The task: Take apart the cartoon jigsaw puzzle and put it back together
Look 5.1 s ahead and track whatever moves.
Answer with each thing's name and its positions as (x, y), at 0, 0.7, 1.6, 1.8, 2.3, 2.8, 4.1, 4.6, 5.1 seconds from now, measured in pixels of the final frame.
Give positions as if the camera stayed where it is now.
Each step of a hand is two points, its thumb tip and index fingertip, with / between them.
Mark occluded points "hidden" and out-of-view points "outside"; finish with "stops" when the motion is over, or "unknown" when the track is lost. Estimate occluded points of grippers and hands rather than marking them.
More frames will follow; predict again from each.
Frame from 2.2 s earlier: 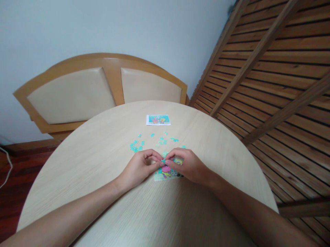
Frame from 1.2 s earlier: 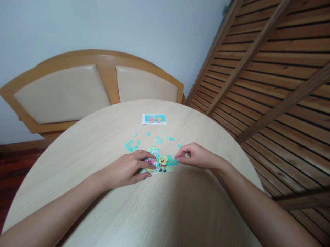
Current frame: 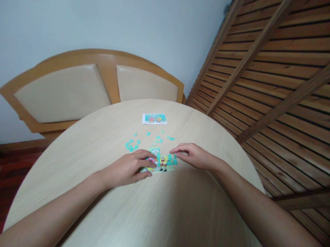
small turquoise puzzle piece: hidden hidden (149, 154) (148, 158) (148, 162) (147, 163) hidden hidden hidden
left hand: (151, 174)/(158, 169) (155, 175)/(162, 173) (148, 154)/(150, 155) (147, 157)/(149, 159) (148, 163)/(148, 167) (146, 164)/(146, 167) (137, 148)/(138, 149) (149, 160)/(154, 150) (149, 169)/(154, 157)
right hand: (174, 154)/(169, 155) (172, 155)/(173, 154) (169, 174)/(166, 161) (173, 176)/(167, 160) (173, 176)/(166, 159) (173, 176)/(166, 159) (166, 146)/(159, 141) (168, 145)/(162, 141) (179, 150)/(176, 148)

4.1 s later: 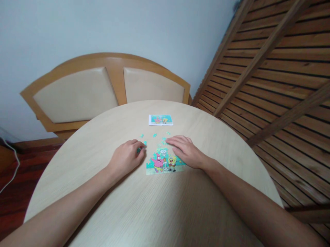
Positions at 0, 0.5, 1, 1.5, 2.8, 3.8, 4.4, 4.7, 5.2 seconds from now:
small turquoise puzzle piece: hidden hidden (187, 149) (190, 156) (185, 162) (183, 164) (181, 164) (181, 163) (182, 160)
left hand: (144, 149)/(145, 150) (156, 162)/(161, 152) (155, 171)/(160, 159) stops
right hand: (172, 148)/(165, 143) (174, 147)/(168, 143) (185, 152)/(182, 150) (191, 159)/(187, 156) (190, 165)/(185, 164) (188, 167)/(185, 168) (184, 167)/(185, 169) (184, 166)/(185, 168) (186, 161)/(184, 163)

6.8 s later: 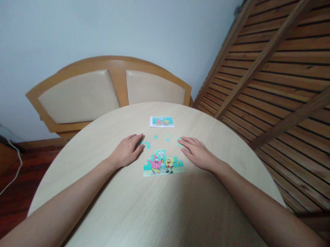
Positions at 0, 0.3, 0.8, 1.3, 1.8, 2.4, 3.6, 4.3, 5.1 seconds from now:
small turquoise puzzle piece: hidden (139, 152) (139, 152) (140, 152) (139, 154) (145, 159) (148, 161) (140, 156) hidden
left hand: (143, 145)/(143, 136) (135, 141)/(134, 136) (133, 143)/(136, 139) (141, 154)/(141, 153) (139, 155)/(139, 155) (145, 155)/(144, 161) (149, 158)/(150, 163) (141, 150)/(141, 153) (146, 151)/(150, 148)
right hand: (182, 148)/(177, 141) (183, 149)/(178, 142) (183, 149)/(178, 143) (184, 149)/(179, 143) (184, 150)/(179, 143) (165, 183)/(154, 168) (168, 182)/(157, 167) stops

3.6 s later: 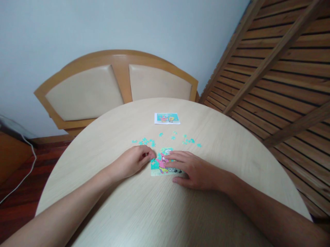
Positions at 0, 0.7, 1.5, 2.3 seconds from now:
small turquoise puzzle piece: (153, 159) (145, 153) hidden hidden
left hand: (154, 156)/(155, 161) (145, 148)/(146, 150) (151, 149)/(155, 145) (155, 150)/(160, 141)

